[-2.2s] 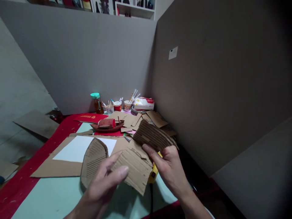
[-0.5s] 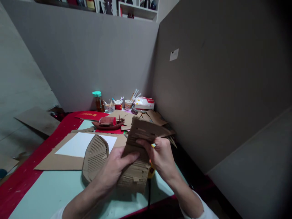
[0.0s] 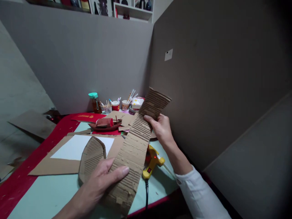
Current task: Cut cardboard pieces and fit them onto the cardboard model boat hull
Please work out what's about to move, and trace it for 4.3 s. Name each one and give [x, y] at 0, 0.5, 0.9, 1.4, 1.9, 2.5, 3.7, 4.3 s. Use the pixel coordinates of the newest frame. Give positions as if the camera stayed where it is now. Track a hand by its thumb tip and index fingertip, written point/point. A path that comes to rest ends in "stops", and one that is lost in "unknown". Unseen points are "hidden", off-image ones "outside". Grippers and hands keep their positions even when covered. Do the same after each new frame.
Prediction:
corrugated cardboard strip: [150, 114] [160, 119] [161, 134] [146, 145] [93, 178] [86, 144] [95, 158] [104, 158]
peeled cardboard liner strip: [125, 176] [102, 152] [139, 117] [135, 125] stops
cardboard boat hull: [92, 158] [92, 158] [92, 158] [92, 158] [92, 158] [92, 158] [92, 158] [99, 158]
left hand: [132, 166]/[137, 164] [109, 144]/[107, 130] [144, 109]/[142, 104] [145, 136]/[144, 133] [90, 167]/[96, 151] [64, 158]/[71, 142] [78, 178]/[80, 155] [79, 174]/[82, 162]
right hand: [147, 113]/[147, 114] [159, 112]/[156, 114] [166, 126]/[160, 131] [156, 135]/[153, 132] [127, 159]/[117, 148] [103, 143]/[99, 142] [102, 161]/[104, 143] [113, 152]/[104, 143]

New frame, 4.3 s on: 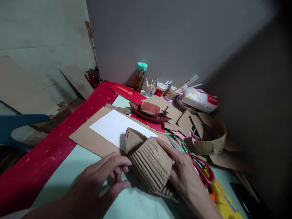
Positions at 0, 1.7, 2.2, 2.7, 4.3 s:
corrugated cardboard strip: [151, 165] [151, 164] [151, 159] [148, 153] [145, 152]
peeled cardboard liner strip: [210, 137] [210, 137] [210, 137] [210, 137] [240, 146]
cardboard boat hull: [145, 163] [138, 152] [141, 158] [142, 154] [139, 146]
right hand: [165, 163]/[152, 141] [161, 159]/[154, 150] [160, 154]/[152, 145] [182, 149]/[176, 149] [245, 143]/[235, 142]

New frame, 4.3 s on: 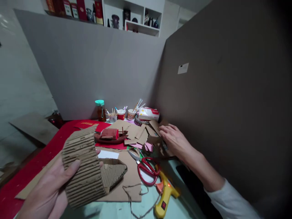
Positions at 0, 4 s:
left hand: [81, 155]/[84, 139] [42, 196]/[62, 187]
right hand: [163, 136]/[159, 137] outside

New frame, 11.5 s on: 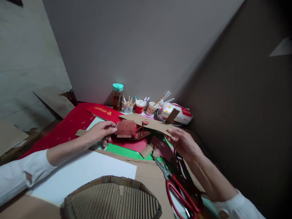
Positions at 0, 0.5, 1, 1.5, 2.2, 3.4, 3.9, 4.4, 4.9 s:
large flat cardboard rectangle: [148, 123] [158, 118] [213, 105] [192, 212] [122, 190] outside outside outside outside
left hand: [120, 130]/[118, 130] [120, 132]/[118, 133] [121, 132]/[119, 131] [104, 139]/[123, 145] [113, 159]/[118, 140] outside [77, 189]/[93, 182] [82, 182]/[98, 180] outside
right hand: [169, 126]/[169, 129] [179, 126]/[182, 126] [253, 118]/[260, 115] [193, 133]/[192, 129] [139, 139]/[141, 141] outside [119, 198]/[129, 195] outside/[140, 203] outside

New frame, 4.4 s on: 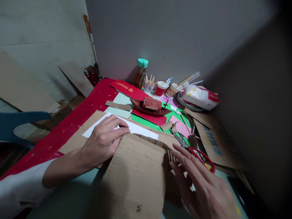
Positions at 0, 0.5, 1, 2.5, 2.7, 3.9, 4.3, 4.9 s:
large flat cardboard rectangle: [135, 179] [151, 208] outside [196, 213] [186, 207] [136, 193] outside [154, 189]
left hand: [124, 132]/[134, 134] [123, 149]/[140, 143] [189, 194]/[175, 150] [199, 185]/[161, 139] [191, 199]/[153, 136] outside/[126, 150] outside/[148, 159] unknown
right hand: [177, 169]/[170, 153] [198, 205]/[177, 190] outside/[216, 165] unknown

